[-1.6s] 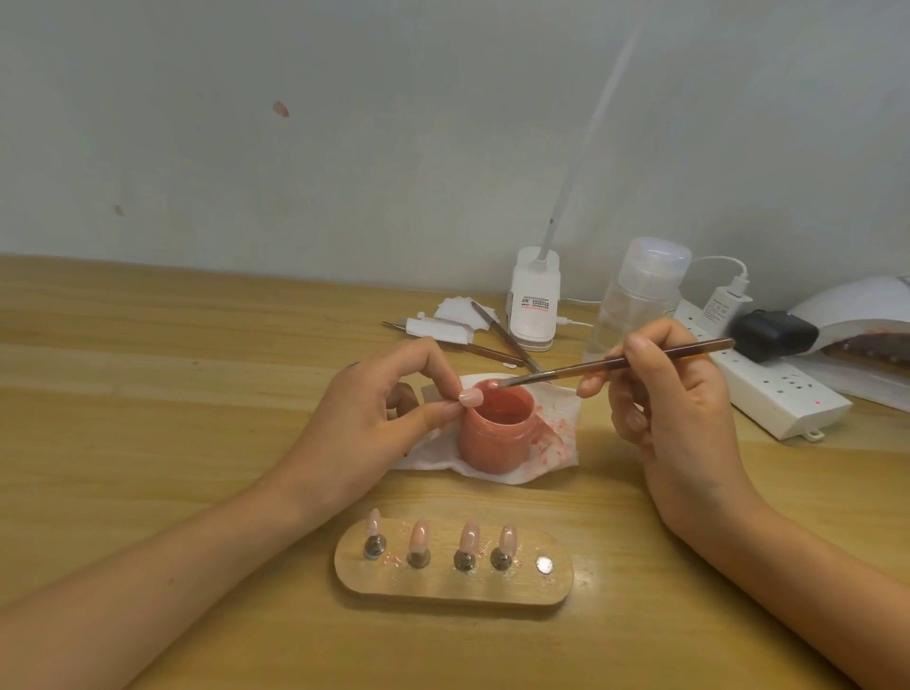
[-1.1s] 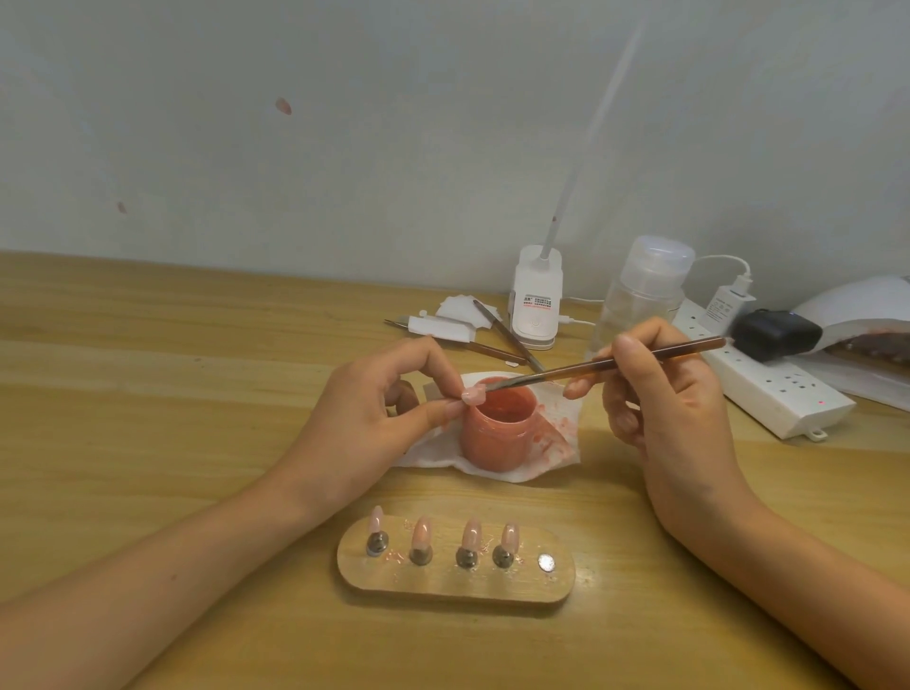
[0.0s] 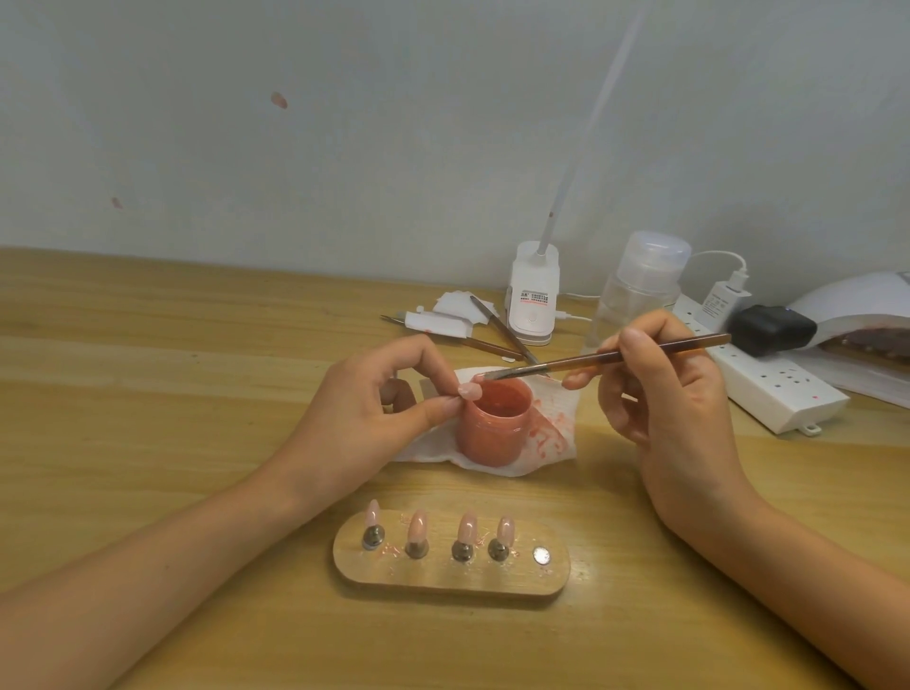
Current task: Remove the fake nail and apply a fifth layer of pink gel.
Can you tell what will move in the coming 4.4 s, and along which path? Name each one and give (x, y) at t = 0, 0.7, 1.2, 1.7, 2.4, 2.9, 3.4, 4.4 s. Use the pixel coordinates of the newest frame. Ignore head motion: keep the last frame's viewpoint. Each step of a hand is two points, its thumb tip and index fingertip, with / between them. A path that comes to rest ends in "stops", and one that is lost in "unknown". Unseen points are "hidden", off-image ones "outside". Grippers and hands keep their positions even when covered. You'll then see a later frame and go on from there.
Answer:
brown nail brush: (604, 357) (662, 354) (681, 358) (659, 364) (656, 364) stops
large pink fake nail on metal holder: (469, 391) (466, 391) (461, 384) (445, 369) (559, 558) (549, 552) stops
small pink fake nail on metal holder: (373, 518) (373, 518) (373, 518) (373, 518) (373, 518) (373, 518) (356, 606) (430, 643)
left hand: (463, 406)/(452, 401) (461, 407)/(456, 398) (459, 404)/(460, 400) (474, 391)/(457, 380) (591, 556)/(565, 545) (430, 596)/(443, 472) (367, 551)/(370, 557) (435, 645)/(425, 627)
right hand: (625, 326)/(610, 352) (676, 315)/(672, 345) (694, 339)/(688, 350) (671, 340)/(662, 351) (667, 336)/(665, 348) (668, 338)/(662, 348) (665, 329)/(664, 347) (659, 329)/(662, 349)

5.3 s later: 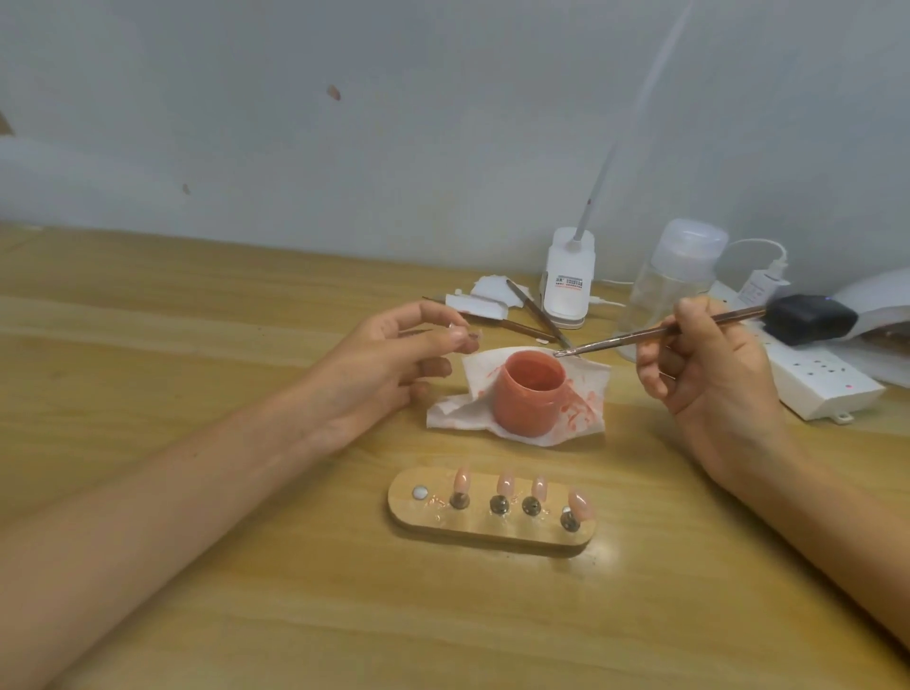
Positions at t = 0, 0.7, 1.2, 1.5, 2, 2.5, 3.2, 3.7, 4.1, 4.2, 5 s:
brown nail brush: (664, 330) (630, 338) (612, 342) (621, 340) (619, 343) (622, 342) (620, 343) (627, 339) (618, 344) (626, 345) (615, 345)
small pink fake nail on metal holder: (468, 337) (482, 343) (502, 373) stops
left hand: (468, 338)/(465, 327) (482, 349)/(483, 341) (487, 375)/(491, 371) (489, 376)/(489, 372) (489, 374)/(492, 370) (486, 379)/(487, 373) (491, 384)/(489, 380) stops
right hand: (682, 293)/(673, 323) (649, 315)/(650, 334) (630, 316)/(624, 337) (633, 314)/(638, 334) (631, 316)/(631, 336) (634, 312)/(632, 333) (633, 313)/(630, 335) (641, 309)/(641, 332) (630, 313)/(631, 337) (639, 315)/(642, 337) (627, 315)/(627, 338)

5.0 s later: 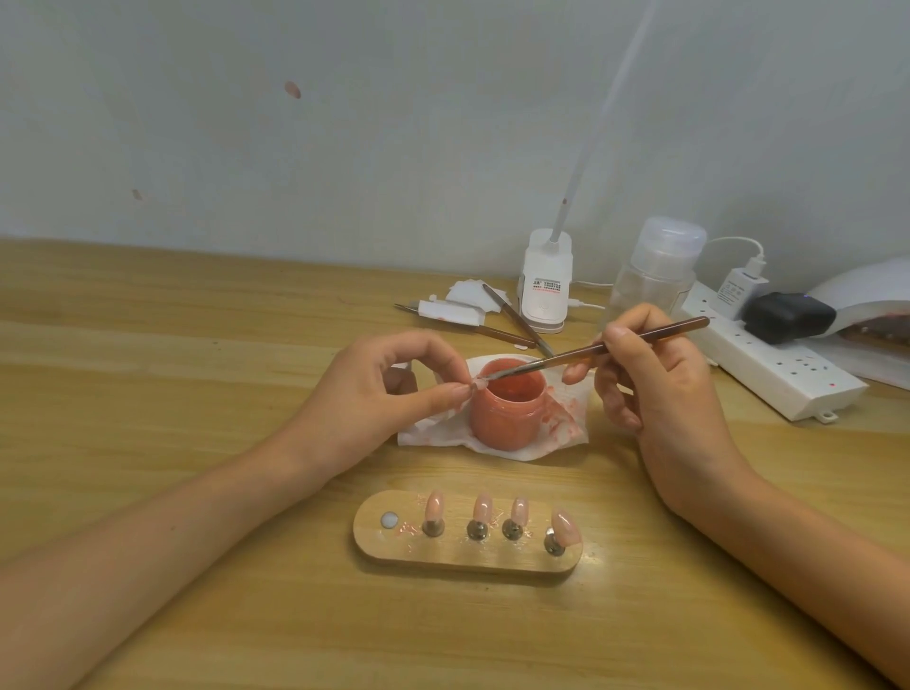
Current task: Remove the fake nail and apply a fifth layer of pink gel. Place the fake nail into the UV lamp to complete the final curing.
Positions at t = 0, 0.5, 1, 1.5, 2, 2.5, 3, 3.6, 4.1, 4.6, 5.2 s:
brown nail brush: (596, 350) (654, 312) (669, 479) (617, 477) stops
large pink fake nail on metal holder: (563, 531) (563, 531) (563, 531) (563, 531) (584, 538) outside outside outside stops
small pink fake nail on metal holder: (478, 384) (478, 387) (421, 384) (392, 492) (406, 513) outside (872, 364) (858, 360) stops
oval wooden nail stand with pink nails: (468, 534) (468, 534) (468, 534) (468, 534) (487, 543) outside outside outside stops
left hand: (471, 393)/(466, 391) (469, 398)/(467, 392) (446, 409)/(421, 399) (397, 524)/(396, 508) (411, 596)/(439, 496) outside outside outside outside outside outside
right hand: (608, 319)/(608, 343) (668, 281)/(660, 296) (666, 471)/(626, 465) (636, 551)/(599, 488) (576, 587)/(560, 515) outside outside outside outside outside outside

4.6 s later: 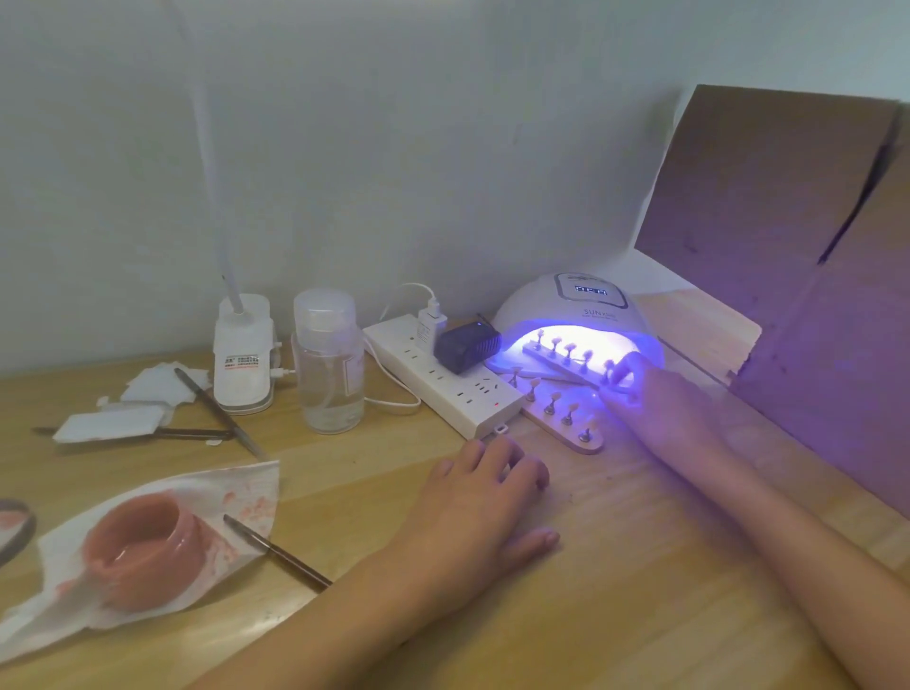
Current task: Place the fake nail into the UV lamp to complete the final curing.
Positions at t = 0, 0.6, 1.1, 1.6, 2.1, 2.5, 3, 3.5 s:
large pink fake nail on metal holder: (589, 427) (589, 427) (589, 427) (589, 427) (629, 369) (614, 360) (609, 340) hidden
small pink fake nail on metal holder: (515, 373) (515, 373) (515, 373) (515, 373) (557, 330) (556, 327) hidden hidden
oval wooden nail stand with pink nails: (552, 413) (552, 413) (552, 413) (552, 413) (592, 366) (583, 360) (580, 346) hidden
oval wooden nail stand with pink nails: (576, 367) (722, 390) (717, 379) (738, 365) stops
right hand: (603, 385)/(618, 385) (706, 403)/(745, 426) (692, 403)/(674, 388) (583, 461)/(595, 431) (607, 387)/(621, 380) (610, 410)/(607, 388) (581, 391)/(599, 358) (579, 290)/(584, 270)

